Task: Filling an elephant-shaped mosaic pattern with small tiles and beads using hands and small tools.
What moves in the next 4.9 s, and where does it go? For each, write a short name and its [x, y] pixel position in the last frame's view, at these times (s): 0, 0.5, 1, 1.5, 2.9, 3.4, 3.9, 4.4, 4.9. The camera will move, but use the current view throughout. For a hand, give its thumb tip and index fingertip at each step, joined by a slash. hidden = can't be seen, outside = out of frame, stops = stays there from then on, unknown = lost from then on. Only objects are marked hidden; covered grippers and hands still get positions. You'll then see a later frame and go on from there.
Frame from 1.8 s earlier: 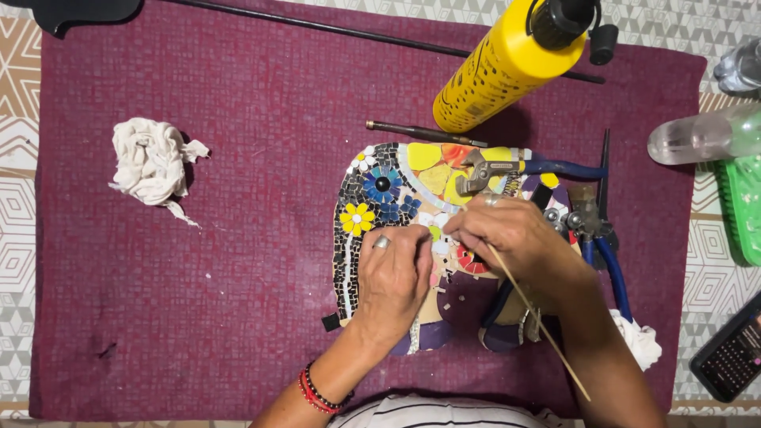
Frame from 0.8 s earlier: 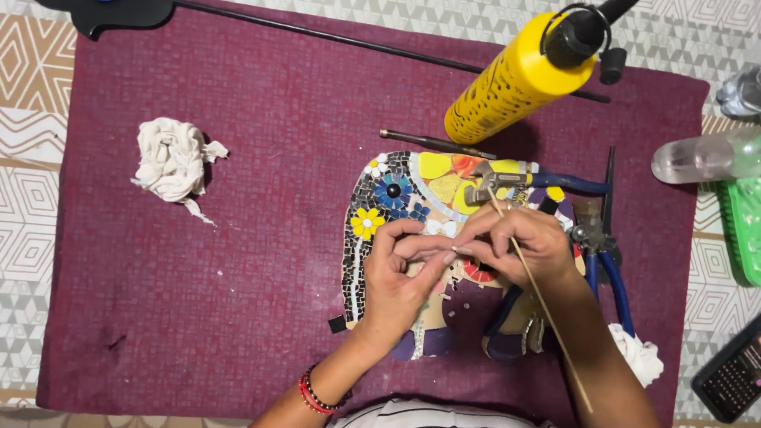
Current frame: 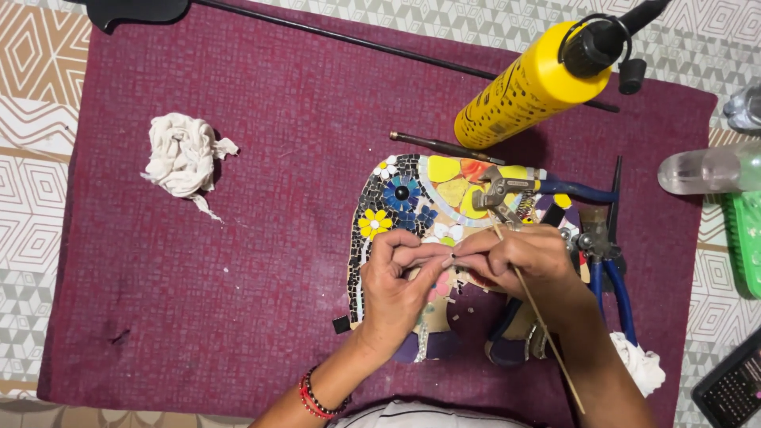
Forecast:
long wooden skewer: [537, 314] [506, 302] [505, 261] [483, 259] [477, 257] [492, 256] [491, 276] [488, 274] [485, 272]
left hand: [446, 259]/[418, 242] [436, 255]/[407, 240] [417, 258]/[423, 250] [434, 273]/[450, 266] [431, 269]/[447, 263] [434, 258]/[439, 251] [434, 257]/[436, 253] stops
right hand: [453, 261]/[497, 284] [443, 248]/[472, 278] [449, 203]/[479, 220] [433, 204]/[459, 223] [431, 210]/[450, 225] [449, 203]/[466, 219] [448, 218]/[465, 239] [446, 221]/[462, 238] [442, 221]/[450, 232]

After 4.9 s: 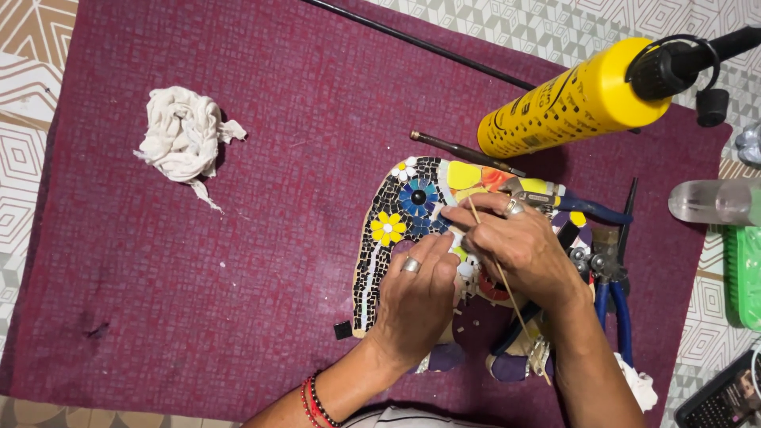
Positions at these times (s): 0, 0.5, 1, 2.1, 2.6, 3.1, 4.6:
long wooden skewer: [509, 291] [518, 287] [499, 293] [503, 286] [576, 320] [569, 350] [545, 334]
left hand: [450, 267]/[452, 262] [449, 270]/[453, 261] [452, 270]/[455, 260] [447, 270]/[454, 263] [457, 269]/[465, 251] [461, 274]/[470, 263] [466, 268]/[464, 260]
right hand: [468, 233]/[474, 245] [486, 220]/[497, 241] [465, 234]/[473, 242] [471, 225]/[484, 248] [516, 245]/[538, 274] [502, 264]/[526, 291] [480, 268]/[518, 294]

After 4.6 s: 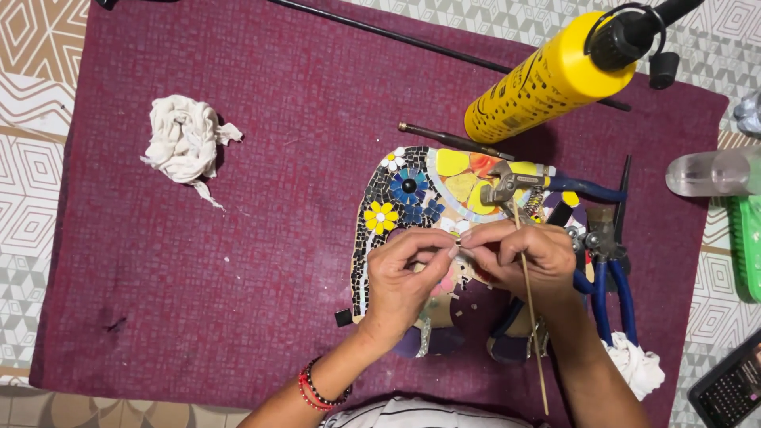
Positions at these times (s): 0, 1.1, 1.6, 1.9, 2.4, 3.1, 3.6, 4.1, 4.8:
long wooden skewer: [530, 306] [555, 319] [529, 309] [522, 303] [533, 317] [487, 236] [480, 245] [481, 249] [483, 252]
left hand: [453, 248]/[452, 240] [454, 252]/[429, 242] [452, 250]/[429, 237] [452, 251]/[435, 236] [450, 251]/[431, 240] [434, 246]/[434, 249] [427, 242]/[433, 260] stops
right hand: [466, 246]/[502, 269] [479, 251]/[516, 278] [465, 250]/[493, 278] [459, 250]/[489, 277] [467, 254]/[494, 283] [446, 195]/[470, 210] [441, 193]/[459, 211] [441, 194]/[461, 213] [439, 189]/[467, 216]

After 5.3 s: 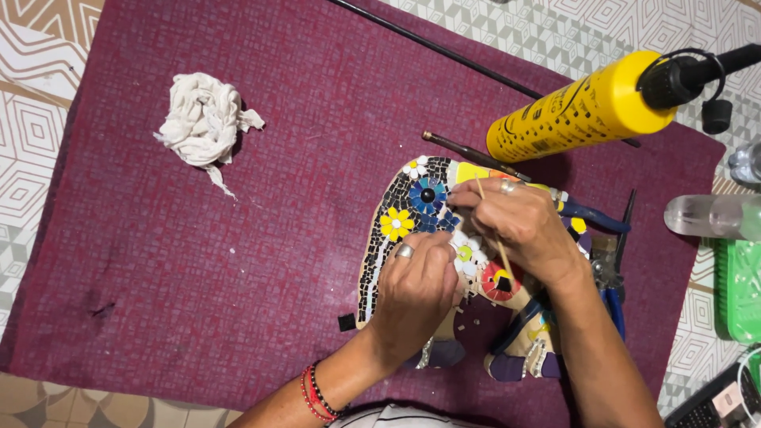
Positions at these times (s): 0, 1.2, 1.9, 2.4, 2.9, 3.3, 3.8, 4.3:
long wooden skewer: [507, 264] [610, 290] [596, 283] [588, 282] [590, 282] [598, 283] [590, 284] [581, 281]
left hand: [439, 255]/[448, 263] [430, 234]/[441, 223] [429, 238]/[440, 211] [426, 240]/[437, 212] [427, 240]/[441, 212] [430, 242]/[449, 213] [424, 243]/[440, 211] [416, 246]/[431, 211]
right hand: [464, 214]/[487, 229] [529, 230]/[498, 179] [474, 218]/[478, 223] [474, 216]/[474, 222] [472, 217]/[473, 225] [475, 221]/[477, 227] [477, 218]/[476, 224] [472, 217]/[477, 219]

